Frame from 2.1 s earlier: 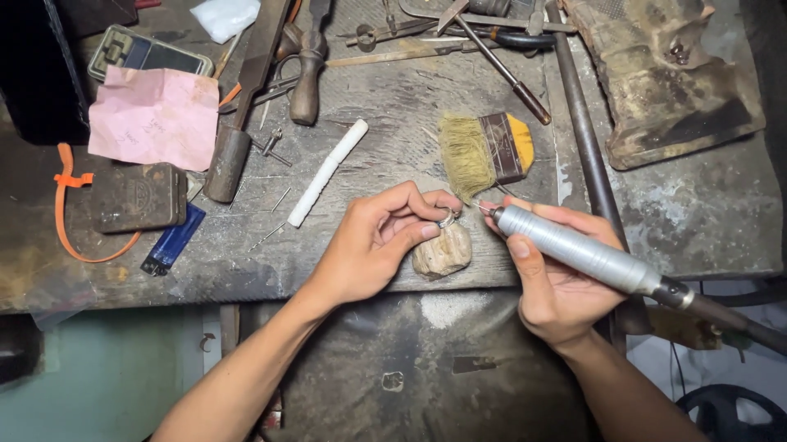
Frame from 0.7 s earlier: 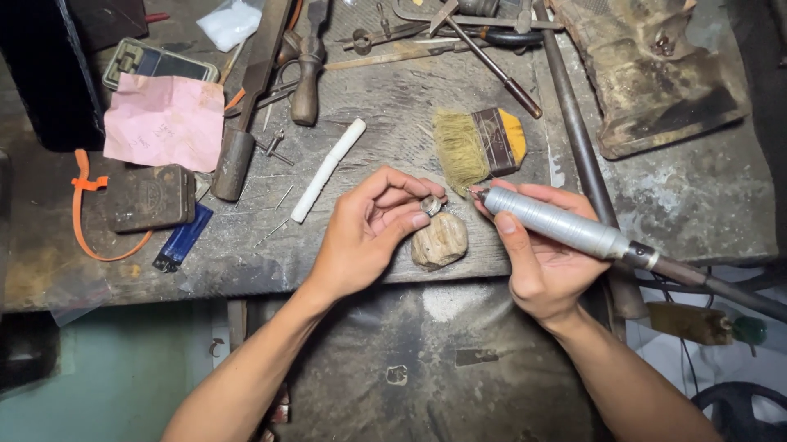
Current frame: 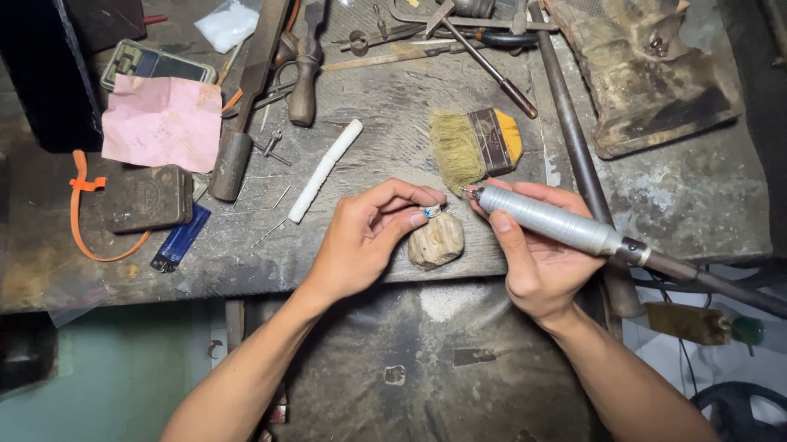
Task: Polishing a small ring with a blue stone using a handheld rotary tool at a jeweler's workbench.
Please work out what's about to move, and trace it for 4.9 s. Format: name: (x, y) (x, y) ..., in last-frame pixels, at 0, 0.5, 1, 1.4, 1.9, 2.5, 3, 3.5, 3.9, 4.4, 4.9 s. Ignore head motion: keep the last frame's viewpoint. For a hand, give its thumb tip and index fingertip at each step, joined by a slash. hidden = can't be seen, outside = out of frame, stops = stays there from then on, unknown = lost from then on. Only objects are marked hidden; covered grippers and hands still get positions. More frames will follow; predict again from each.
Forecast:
silver rotary tool handpiece: (550, 221) (548, 218) (547, 225) (531, 239) (554, 219) (542, 219) stops
white wax stick: (325, 169) (325, 169) (350, 162) (424, 213) (310, 162) stops
left hand: (422, 213)/(435, 207) (412, 211)/(424, 189) (352, 168)/(341, 139) (427, 222)/(428, 199) (393, 211)/(432, 176) (428, 215)/(430, 217) (438, 209)/(426, 218) (437, 209)/(421, 216) stops
right hand: (495, 211)/(517, 189) (495, 211)/(516, 187) (492, 220)/(514, 195) (474, 233)/(494, 207) (510, 216)/(527, 189) (498, 219)/(509, 193) (492, 220)/(509, 204) stops

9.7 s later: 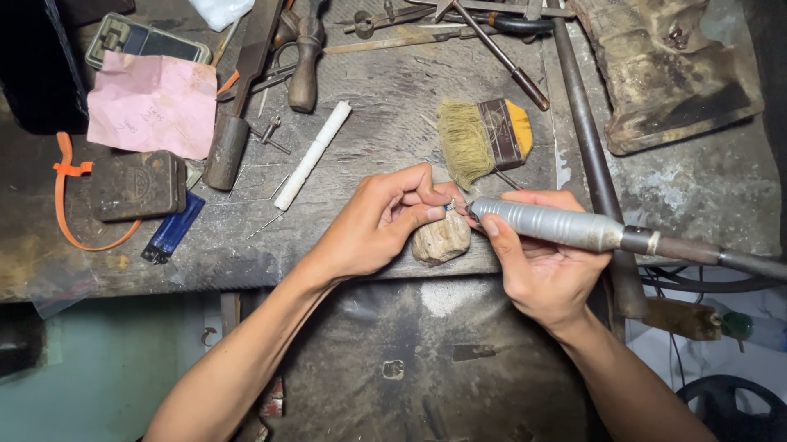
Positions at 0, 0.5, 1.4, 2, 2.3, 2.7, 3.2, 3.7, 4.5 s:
silver rotary tool handpiece: (547, 223) (546, 222) (548, 219) (547, 219) (545, 220) (557, 222) (569, 222) (552, 224) (545, 231)
left hand: (443, 204)/(425, 216) (444, 204)/(419, 214) (443, 204)/(422, 214) (440, 204)/(428, 213) (441, 206)/(426, 215) (443, 206)/(436, 213) (442, 204)/(442, 205) (447, 207)/(453, 196) (443, 209)/(427, 215)
right hand: (490, 218)/(512, 202) (489, 218)/(512, 201) (487, 216)/(510, 200) (486, 216)/(506, 200) (483, 216)/(506, 199) (496, 216)/(520, 199) (521, 216)/(541, 190) (505, 218)/(526, 201) (490, 224)/(511, 208)

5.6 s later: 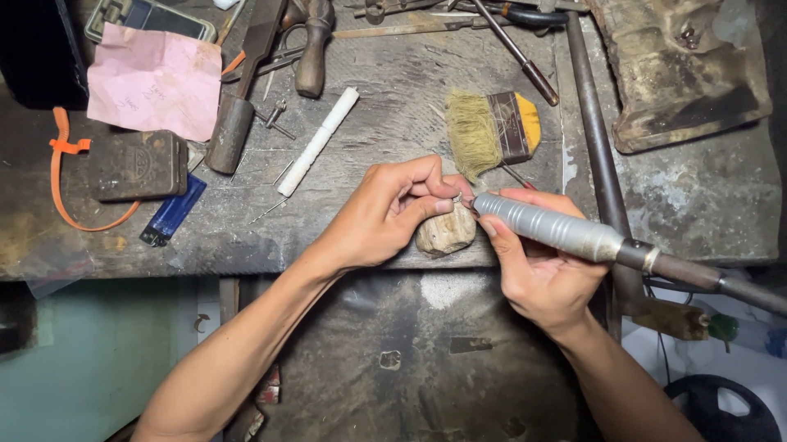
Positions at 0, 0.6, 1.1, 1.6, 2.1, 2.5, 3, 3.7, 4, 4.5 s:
silver ring with blue stone: (456, 198) (456, 198) (457, 198) (457, 196) (452, 193) (425, 178) (420, 176) (420, 176) (420, 176) (456, 193)
silver rotary tool handpiece: (548, 226) (547, 222) (548, 222) (567, 222) (583, 223) (574, 217) (569, 218) (554, 238) (572, 226) (566, 219)
white wax stick: (318, 141) (318, 141) (318, 141) (318, 141) (318, 141) (318, 141) (325, 119) (438, 204) (369, 156) (306, 127)
left hand: (450, 198)/(434, 206) (450, 201)/(434, 206) (450, 200)/(434, 207) (453, 199)/(441, 205) (448, 199)/(442, 186) (421, 186)/(421, 178) (322, 134)/(321, 111) (436, 215)/(441, 195) (374, 164)/(379, 139) (445, 195)/(460, 173)
right hand: (490, 219)/(514, 201) (488, 218)/(514, 198) (487, 218)/(514, 199) (505, 213)/(531, 196) (520, 208)/(550, 188) (516, 204)/(545, 183) (512, 207)/(539, 184) (499, 232)/(517, 207) (523, 220)/(539, 197) (514, 210)/(530, 188)

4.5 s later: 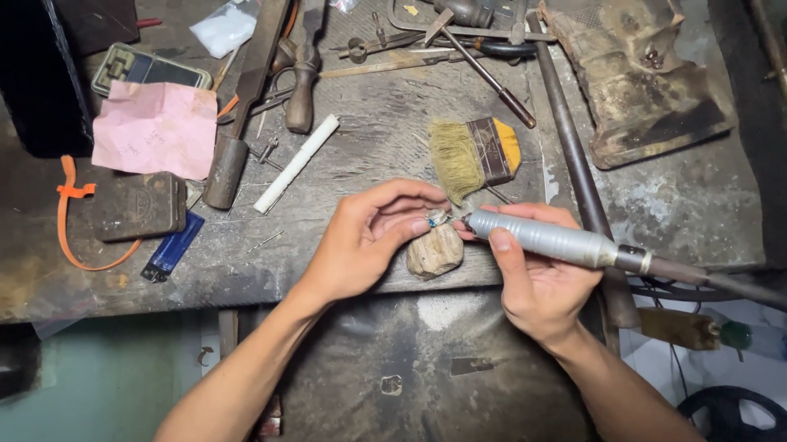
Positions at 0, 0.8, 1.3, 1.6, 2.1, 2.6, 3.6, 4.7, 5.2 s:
silver rotary tool handpiece: (544, 238) (536, 242) (533, 239) (533, 238) (524, 234) (567, 245) (551, 239) (542, 232) (544, 230)
left hand: (428, 221)/(441, 199) (433, 226)/(432, 232) (436, 224)/(416, 234) (436, 225)/(419, 234) (436, 226)/(418, 236) (432, 222)/(428, 226) (431, 231)/(414, 207) (428, 229)/(425, 213) (428, 229)/(419, 200)
right hand: (493, 232)/(508, 210) (488, 237)/(504, 220) (478, 235)/(498, 218) (477, 236)/(494, 217) (470, 237)/(487, 216) (507, 232)/(530, 212) (496, 228)/(517, 206) stops

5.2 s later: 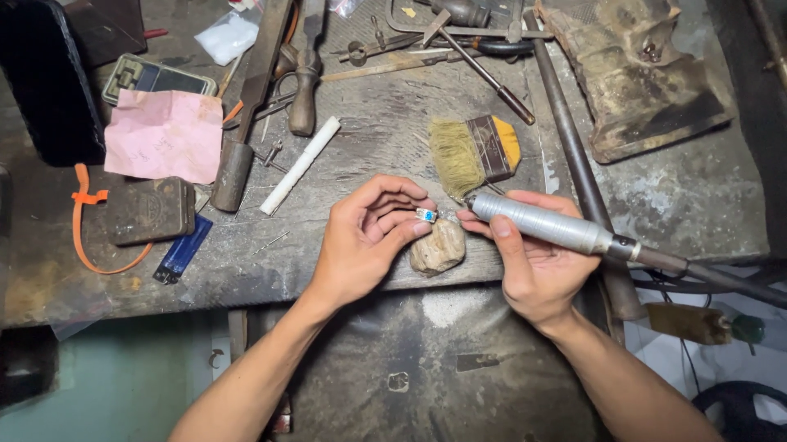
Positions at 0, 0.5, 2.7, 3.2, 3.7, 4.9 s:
silver ring with blue stone: (427, 215) (422, 211) (400, 200) stops
white wax stick: (300, 166) (300, 166) (300, 166) (300, 166) (300, 166) (428, 201)
right hand: (496, 218)/(515, 197) (497, 217)/(514, 195) (498, 213)/(514, 191) (495, 211)/(510, 192) (502, 213)/(519, 192) (489, 232)/(502, 208)

